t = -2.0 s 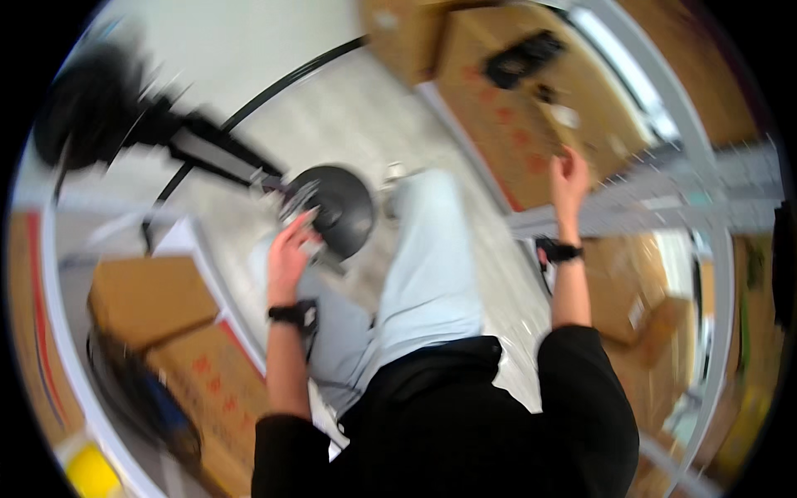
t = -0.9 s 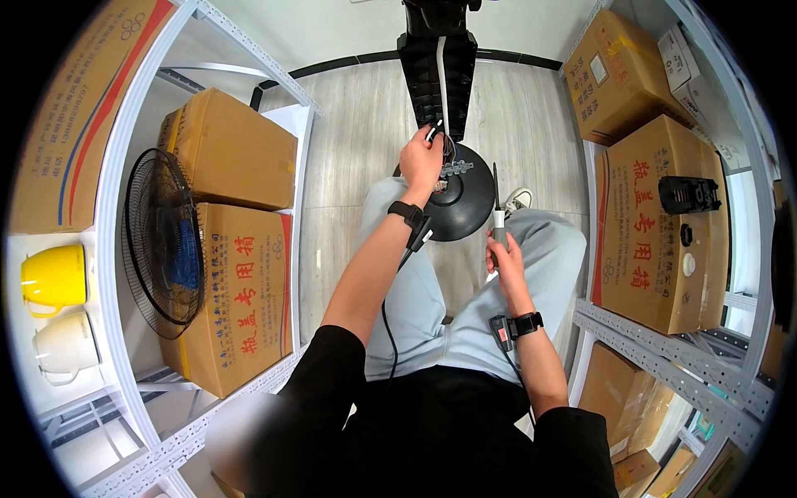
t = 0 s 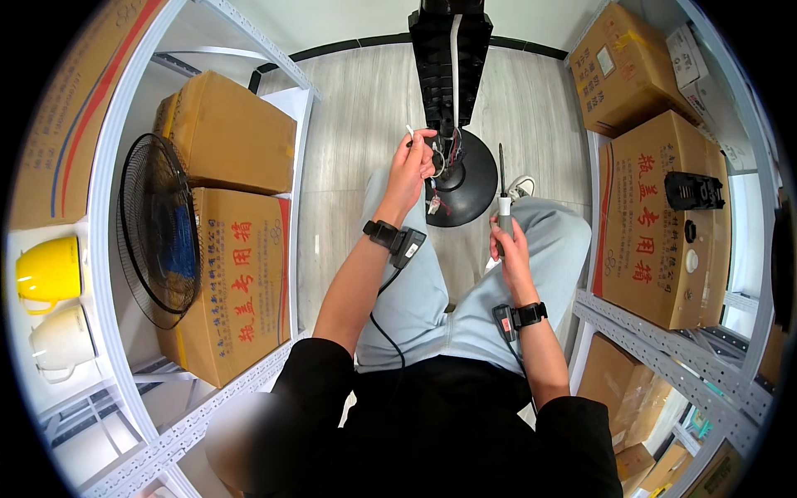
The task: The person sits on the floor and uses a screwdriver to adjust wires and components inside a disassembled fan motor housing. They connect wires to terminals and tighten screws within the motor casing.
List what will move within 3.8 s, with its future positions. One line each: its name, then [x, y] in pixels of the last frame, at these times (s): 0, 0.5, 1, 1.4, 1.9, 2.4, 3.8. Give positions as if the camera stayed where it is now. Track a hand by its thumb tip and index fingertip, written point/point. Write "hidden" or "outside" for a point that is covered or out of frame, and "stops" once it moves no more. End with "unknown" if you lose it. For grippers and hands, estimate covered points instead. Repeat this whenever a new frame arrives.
gray and white screwdriver: [504, 204] [502, 205] [528, 208] [516, 186] [518, 182] [520, 186] [525, 203]
thin white wire with connector: [416, 141] [422, 147] [468, 182] [472, 201] [469, 203] [471, 204] [471, 178]
left hand: [416, 135]/[432, 134] [412, 136]/[429, 140] [462, 177]/[472, 190] [473, 194]/[475, 210] [477, 192]/[482, 206] [477, 195]/[478, 208] [462, 165]/[485, 170]
right hand: [494, 227]/[491, 221] [493, 228]/[489, 221] [494, 214]/[499, 205] [486, 192]/[484, 195] [489, 189]/[488, 196] [492, 190]/[491, 201] [500, 209]/[495, 205]

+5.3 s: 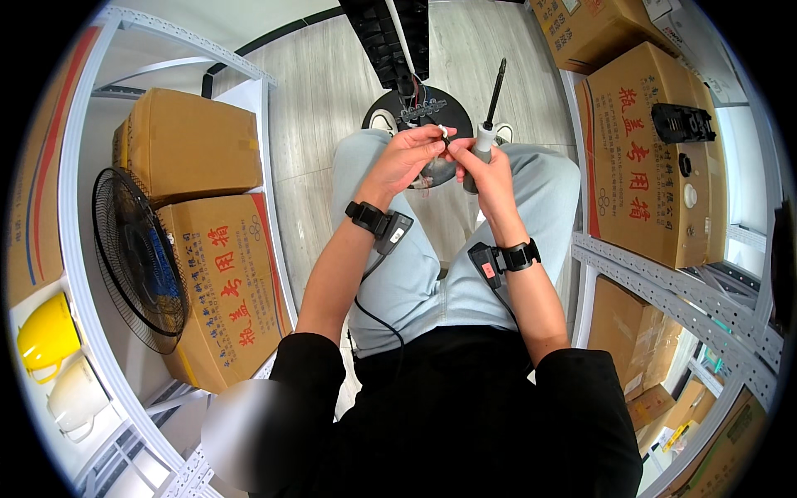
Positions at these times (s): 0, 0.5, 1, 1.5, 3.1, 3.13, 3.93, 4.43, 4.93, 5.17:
gray and white screwdriver: [484, 134] [485, 136] [495, 135] [509, 152] [524, 156] [524, 156] [522, 156] [520, 154] [523, 160] [523, 160]
thin white wire with connector: [445, 137] [444, 139] [425, 115] [408, 87] [411, 80] [411, 79] [402, 76] [404, 78] [405, 83] [403, 74]
left hand: [437, 143]/[449, 132] [436, 145]/[449, 136] [414, 122]/[418, 112] [401, 86]/[410, 81] [408, 70]/[409, 71] [408, 70]/[410, 70] [405, 76]/[400, 67] stops
right hand: [454, 146]/[451, 148] [449, 149]/[449, 150] [462, 145]/[469, 149] [480, 158]/[485, 163] [495, 161]/[500, 168] stops

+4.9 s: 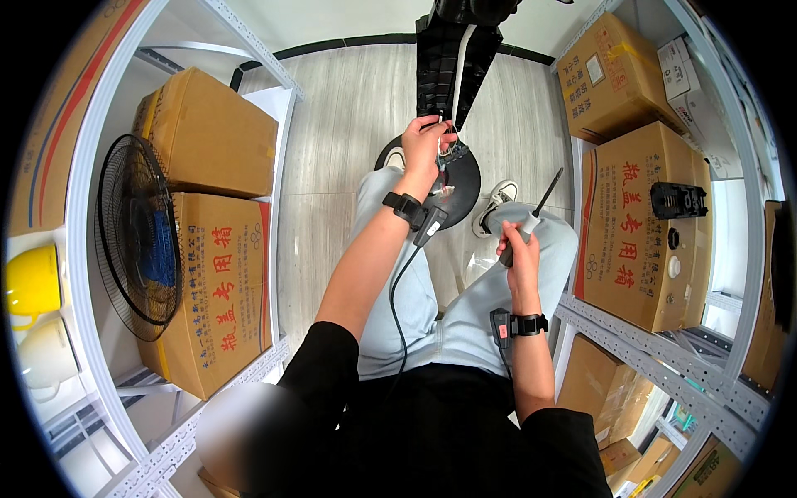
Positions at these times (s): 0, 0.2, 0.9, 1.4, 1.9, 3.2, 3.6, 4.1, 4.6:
gray and white screwdriver: [532, 223] [532, 223] [535, 223] [537, 227] [585, 270] [634, 326] [612, 293] [476, 226] [467, 223]
left hand: [444, 123]/[439, 117] [444, 122]/[440, 118] [435, 115]/[439, 110] [437, 113]/[441, 108] [435, 116]/[437, 110] [429, 113]/[422, 102] [428, 126]/[419, 107] [453, 155]/[457, 144] [440, 154]/[449, 155]
right hand: [506, 223]/[508, 228] [507, 223]/[509, 228] [510, 224]/[512, 230] [513, 227]/[515, 232] [566, 264]/[566, 269] [627, 320]/[622, 321] [598, 294]/[596, 291] [467, 245]/[468, 238] [458, 242]/[466, 233]

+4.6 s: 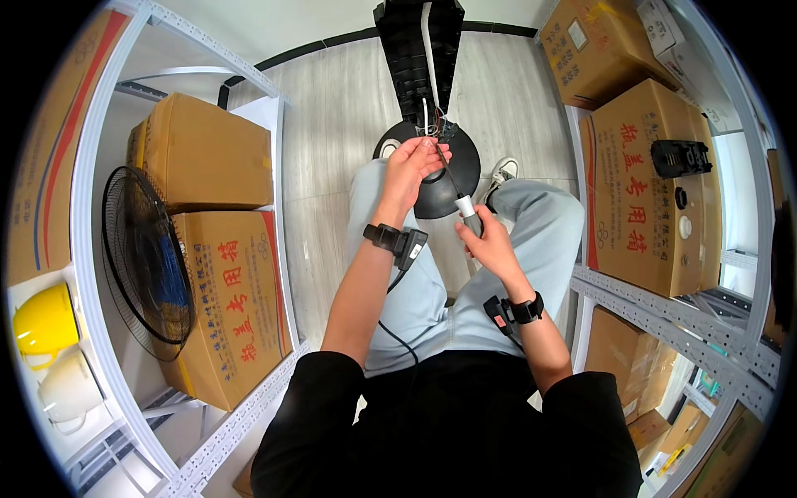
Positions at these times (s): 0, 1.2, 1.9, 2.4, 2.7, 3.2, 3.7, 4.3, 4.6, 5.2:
gray and white screwdriver: [464, 205] [466, 200] [464, 174] [464, 166] [462, 162] [460, 155] [459, 155] [450, 157] stops
left hand: [426, 140]/[436, 139] [425, 140]/[432, 146] [432, 116]/[420, 106] [425, 110]/[421, 101] [423, 108]/[422, 101] [426, 108]/[424, 105] stops
right hand: [457, 226]/[464, 216] [465, 219]/[476, 205] [461, 192]/[468, 181] [459, 180]/[467, 168] [456, 176]/[464, 164] [454, 169]/[461, 157] [453, 167]/[458, 153] [441, 172]/[442, 161] [442, 171]/[440, 163] [448, 174]/[440, 168]

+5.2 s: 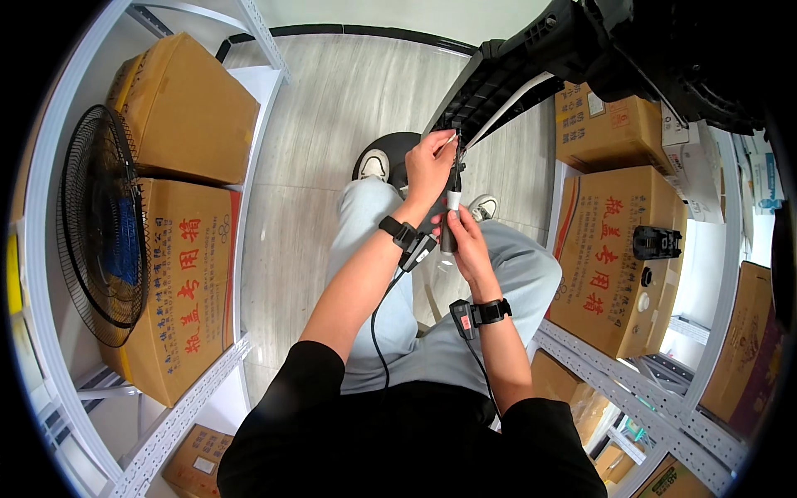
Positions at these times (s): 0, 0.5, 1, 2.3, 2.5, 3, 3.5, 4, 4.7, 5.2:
left hand: [453, 141]/[451, 132] [454, 142]/[451, 132] [460, 148]/[464, 150] [443, 139]/[444, 129] [444, 140]/[446, 130] [445, 139]/[448, 131] [448, 143]/[450, 133] [452, 141]/[452, 131] [451, 145]/[448, 132] [453, 157]/[447, 162]
right hand: [450, 212]/[441, 201] [458, 211]/[452, 203] [462, 210]/[457, 203] [458, 212]/[467, 198] [455, 205]/[462, 191] [464, 199]/[472, 184] [456, 208]/[447, 196] [464, 208]/[447, 199] [460, 211]/[457, 201] [471, 207]/[456, 204]

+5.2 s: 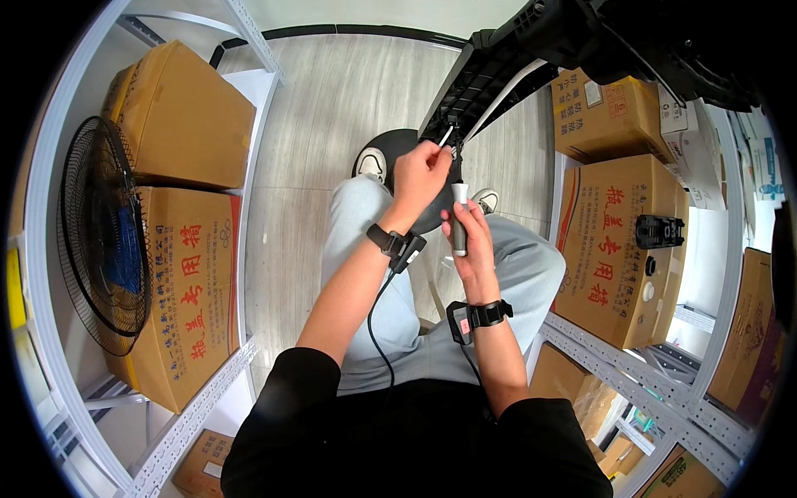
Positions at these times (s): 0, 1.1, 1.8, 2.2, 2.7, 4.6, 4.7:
left hand: [451, 152]/[445, 158] [462, 161]/[464, 157] [460, 160]/[462, 154] [461, 159]/[465, 154] [458, 159]/[464, 154] [449, 104]/[455, 105] [449, 105]/[455, 105]

